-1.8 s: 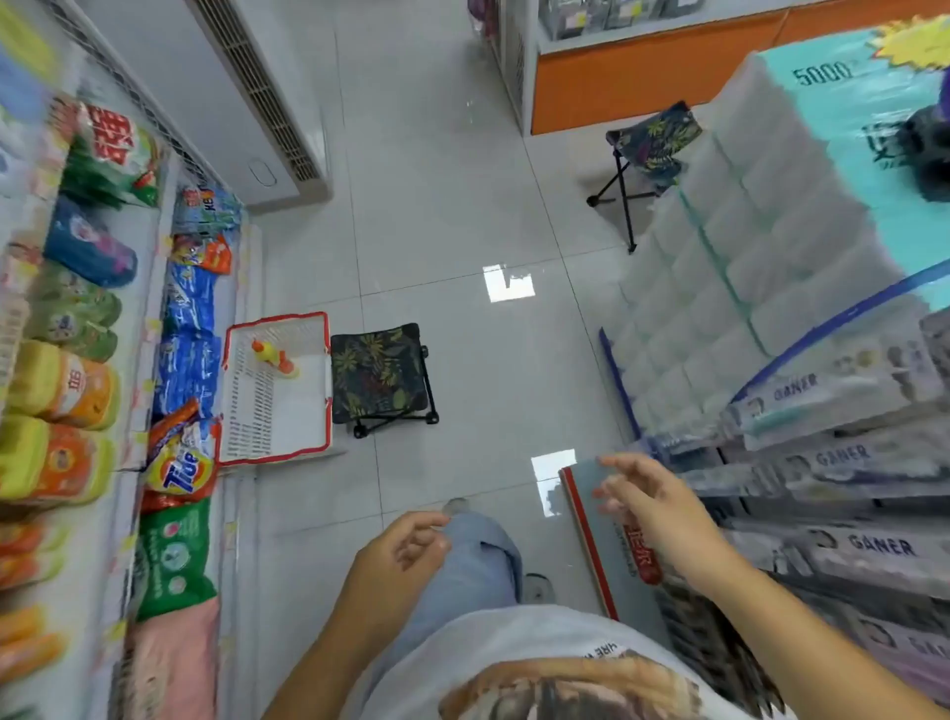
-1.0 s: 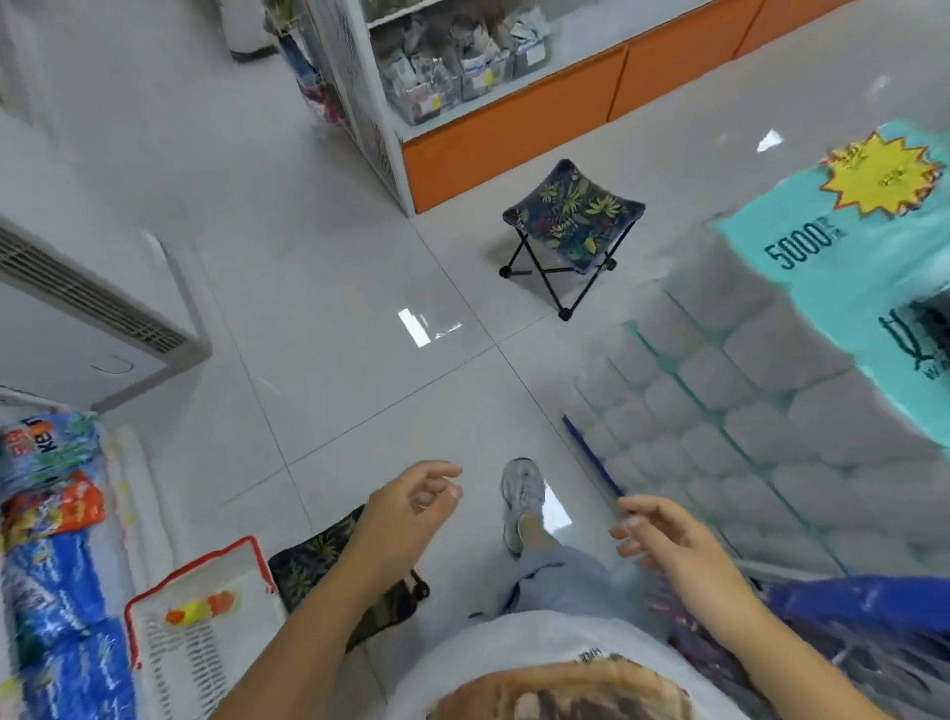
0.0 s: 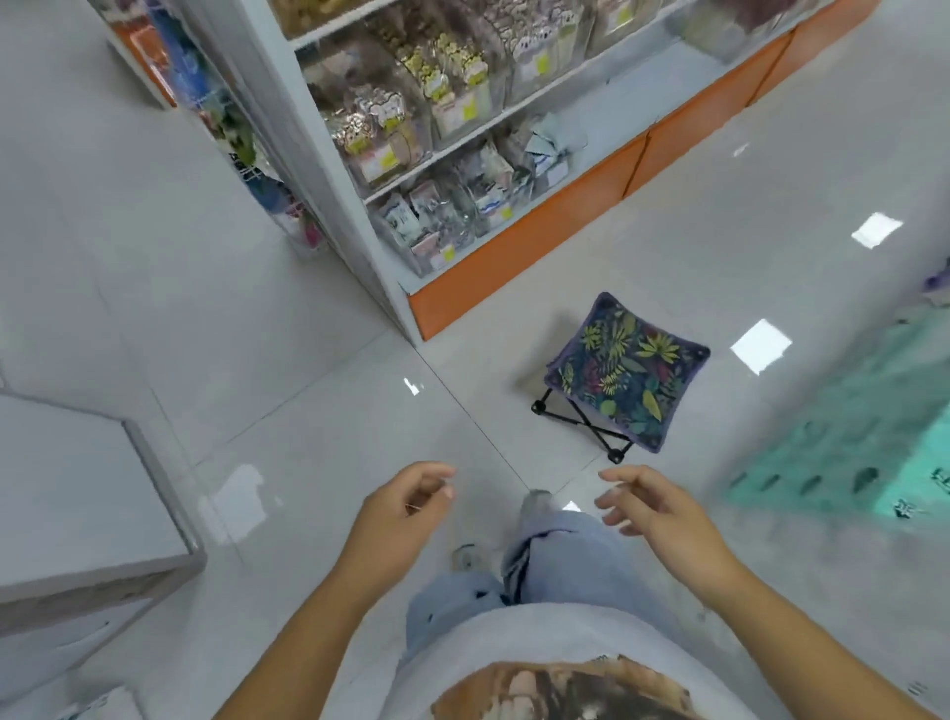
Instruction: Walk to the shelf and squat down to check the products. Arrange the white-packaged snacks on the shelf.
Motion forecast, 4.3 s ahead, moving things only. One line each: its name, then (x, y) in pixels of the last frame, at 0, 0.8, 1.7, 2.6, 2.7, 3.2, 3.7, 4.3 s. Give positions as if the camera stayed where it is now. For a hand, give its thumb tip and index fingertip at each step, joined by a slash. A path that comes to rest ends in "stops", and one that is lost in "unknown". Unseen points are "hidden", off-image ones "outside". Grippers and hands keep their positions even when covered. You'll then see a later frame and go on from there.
left hand: (449, 493)/(459, 479) (443, 262)/(447, 255) (492, 114)/(493, 109) (459, 204)/(450, 198) (455, 212)/(446, 203) (435, 239)/(420, 226) (428, 236)/(417, 219) (442, 228)/(428, 214)
right hand: (615, 494)/(600, 481) (538, 201)/(529, 192) (588, 94)/(580, 94) (490, 188)/(480, 188) (487, 198)/(477, 195) (448, 228)/(434, 221) (435, 217)/(439, 218) (444, 206)/(424, 187)

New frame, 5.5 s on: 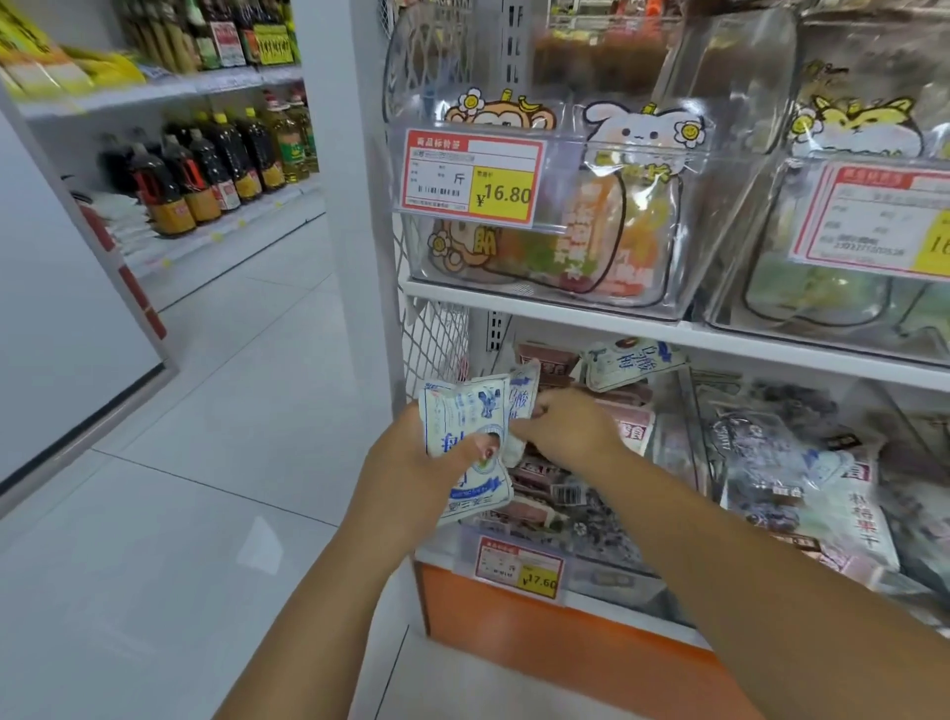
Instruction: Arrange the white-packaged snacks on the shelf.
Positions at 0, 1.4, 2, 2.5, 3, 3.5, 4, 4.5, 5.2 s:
white and blue snack packet: (468, 445) (870, 516) (870, 516) (870, 516) (870, 516) hidden hidden hidden hidden
white and blue snack packet: (631, 361) (631, 361) (583, 415) (798, 448) (863, 492) stops
clear packet of dark plums: hidden hidden hidden (625, 525) (580, 512) (520, 423) (541, 428) outside hidden
clear packet of dark plums: hidden hidden hidden hidden (603, 471) (572, 460) (668, 475) outside outside
left hand: (486, 431)/(473, 404) (631, 480)/(614, 422) (588, 478)/(561, 390) (641, 495)/(627, 421) (592, 516)/(586, 471) (519, 429)/(508, 399) (522, 430)/(525, 400) (939, 544)/(928, 484) (750, 562)/(765, 501)
right hand: (511, 420)/(527, 436) (665, 414)/(643, 377) (617, 421)/(587, 395) (844, 451)/(848, 424) (604, 509)/(604, 478) (595, 475)/(577, 429) (684, 465)/(685, 452) outside outside

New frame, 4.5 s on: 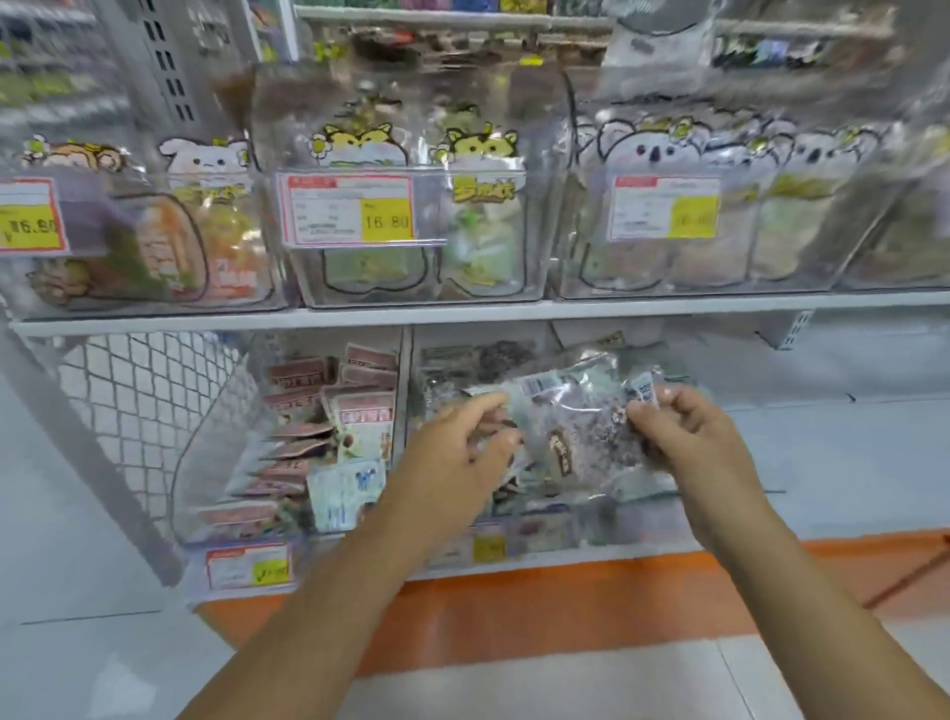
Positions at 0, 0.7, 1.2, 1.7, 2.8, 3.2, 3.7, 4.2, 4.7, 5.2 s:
clear packet of dark plums: (594, 430) (705, 440) hidden hidden hidden hidden hidden hidden hidden hidden
clear packet of dark plums: hidden hidden hidden hidden (221, 490) (296, 473) (627, 403) (675, 409) stops
white and blue snack packet: hidden hidden hidden hidden (358, 407) (448, 421) (508, 410) (518, 392) (483, 370) (485, 365)
left hand: (514, 424)/(515, 386) (418, 481)/(428, 431) (227, 541)/(238, 482) (237, 510)/(252, 500) (193, 481)/(186, 461) (284, 462)/(265, 428) (509, 443)/(498, 379) (533, 466)/(512, 388) (467, 467)/(461, 413) (467, 442)/(463, 417)
right hand: (618, 402)/(637, 417) (576, 448)/(562, 419) (271, 507)/(279, 497) (269, 527)/(271, 507) (376, 396)/(399, 383) (462, 419)/(476, 389) (652, 416)/(653, 379) (531, 471)/(512, 409) (510, 425)/(491, 384) (518, 487)/(525, 462)

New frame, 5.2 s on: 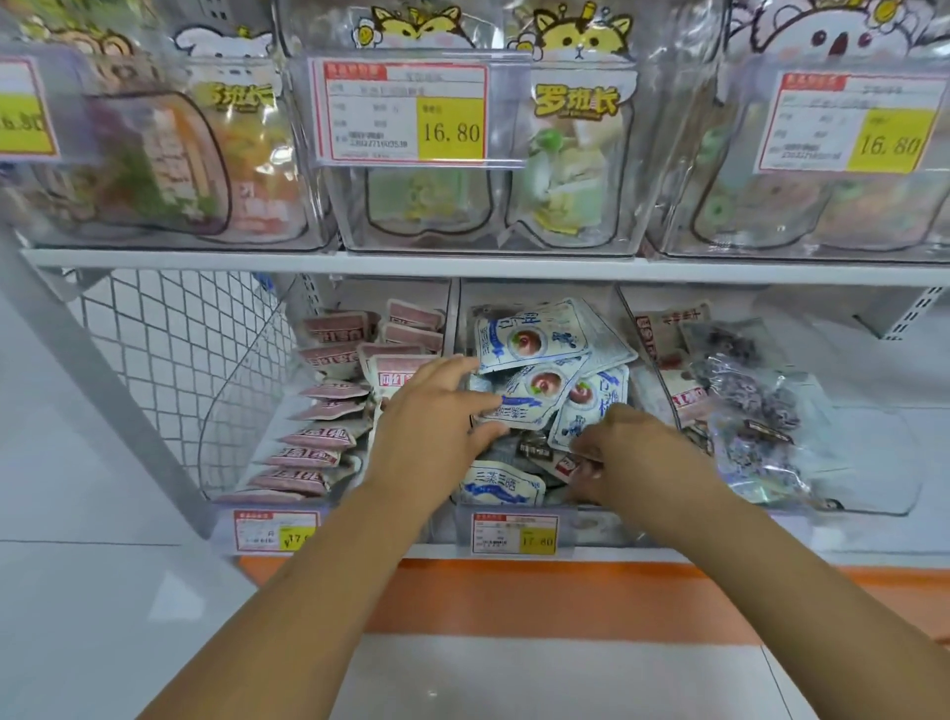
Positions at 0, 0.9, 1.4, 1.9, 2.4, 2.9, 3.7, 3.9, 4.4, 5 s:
white and blue snack packet: (531, 336) (548, 377) (540, 366) (551, 365) (535, 367) (518, 368) (520, 449) stops
white and pink snack packet: (552, 459) (453, 367) hidden hidden hidden hidden hidden hidden hidden hidden
white and pink snack packet: hidden hidden (463, 423) (473, 426) (477, 395) (314, 425) stops
clear packet of dark plums: hidden hidden (488, 326) (488, 326) (488, 326) (488, 326) (566, 330) (709, 350) (737, 387) (737, 387)
clear packet of dark plums: hidden hidden hidden hidden hidden hidden hidden hidden (501, 356) (528, 387)
left hand: (505, 423)/(501, 394) (443, 367)/(445, 356) (471, 444)/(446, 366) (460, 456)/(440, 372) (457, 427)/(457, 344) (478, 437)/(456, 357) (496, 432)/(480, 355) (522, 438)/(510, 370) (488, 409)/(475, 349) (493, 410)/(478, 344)
right hand: (560, 478)/(569, 449) (576, 389)/(549, 380) (573, 424)/(552, 405) (468, 407)/(487, 407) (492, 355)/(471, 348) (486, 451)/(470, 404) (596, 349)/(590, 326) (705, 399)/(715, 364) (502, 360)/(509, 344) (533, 373)/(536, 335)

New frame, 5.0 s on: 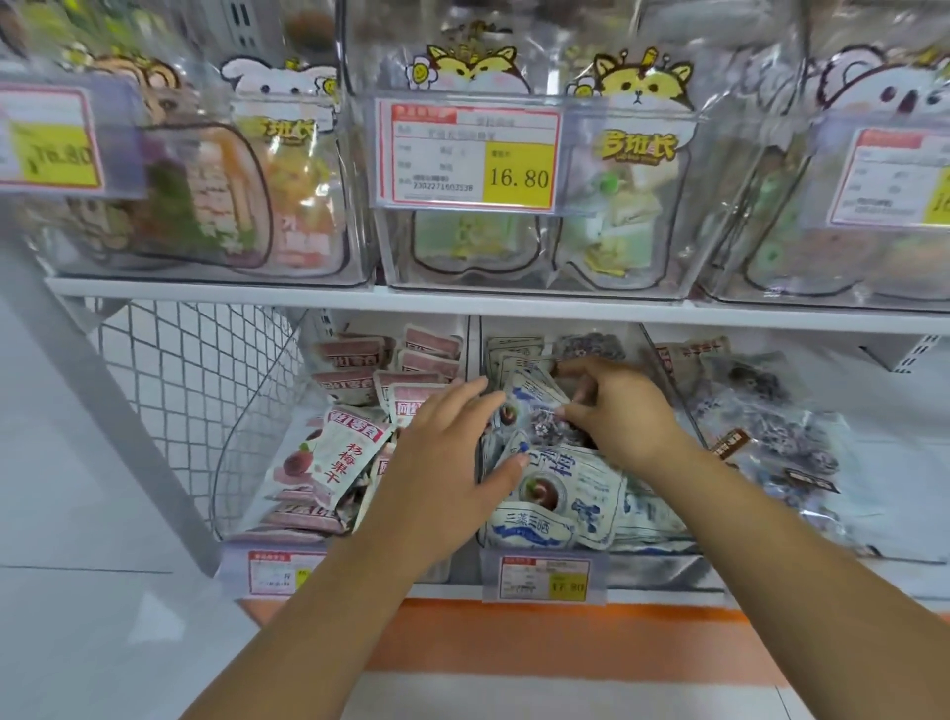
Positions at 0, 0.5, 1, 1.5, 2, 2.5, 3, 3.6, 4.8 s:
clear packet of dark plums: (545, 416) (553, 407) (470, 387) (470, 403) (631, 418) (796, 451) hidden hidden hidden
clear plum packet with green fruit picture: (591, 349) (591, 349) (574, 356) (608, 396) (746, 394) (780, 403) hidden hidden hidden
white and pink snack packet: hidden hidden hidden hidden hidden (673, 401) (587, 371) (568, 371) (325, 439)
left hand: (524, 448)/(506, 376) (584, 443)/(548, 357) (487, 375)/(458, 357) (486, 387)/(441, 344) (672, 404)/(616, 349) (683, 465)/(666, 398) (536, 454)/(523, 392) (546, 442)/(505, 340) (389, 447)/(375, 384)
right hand: (556, 405)/(558, 365) (594, 370)/(582, 359) (562, 399)/(583, 344) (662, 388)/(644, 407) (755, 449)/(741, 410) (842, 441)/(921, 388) (617, 412)/(595, 404) (615, 381)/(594, 361) (496, 441)/(485, 392)

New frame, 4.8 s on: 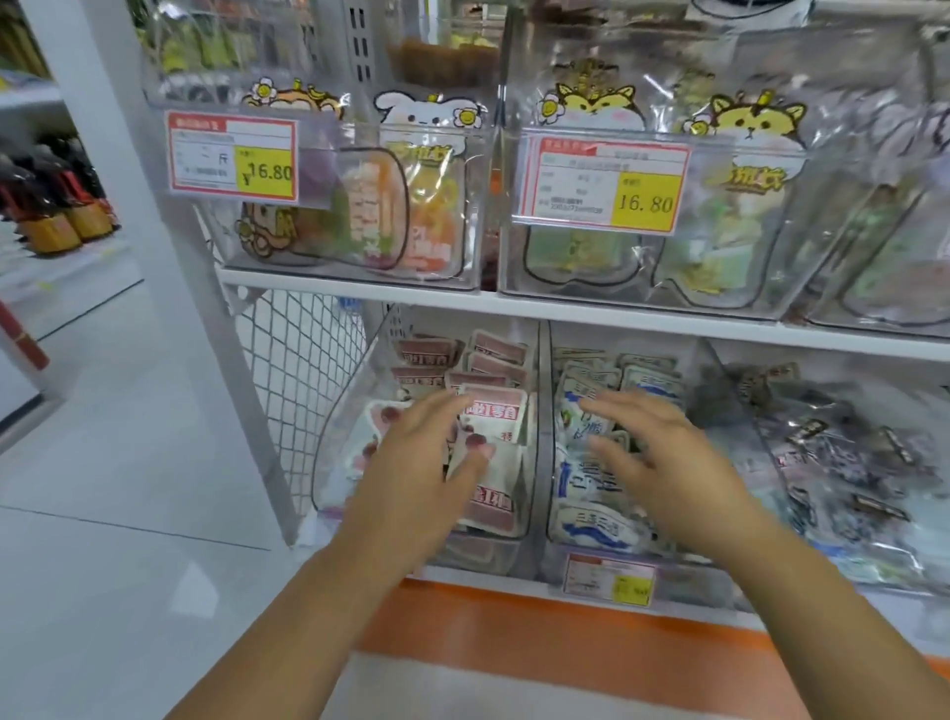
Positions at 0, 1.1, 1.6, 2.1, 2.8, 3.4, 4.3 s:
white and blue snack packet: (586, 408) (630, 417) (622, 420) stops
clear plum packet with green fruit picture: hidden (639, 495) (629, 468) (866, 448) (857, 467) stops
white and pink snack packet: hidden (615, 518) (615, 518) (611, 520) (607, 523) (612, 478) (434, 440)
left hand: (489, 438)/(477, 380) (591, 489)/(582, 404) (616, 511)/(605, 420) (658, 523)/(659, 493) (579, 502)/(581, 432) (583, 500)/(578, 415) (739, 551)/(712, 467)
right hand: (584, 443)/(573, 397) (658, 424)/(661, 405) (653, 462)/(638, 459) (928, 449)/(910, 474) (639, 529)/(621, 521) (629, 458)/(625, 466) (751, 505)/(733, 468)

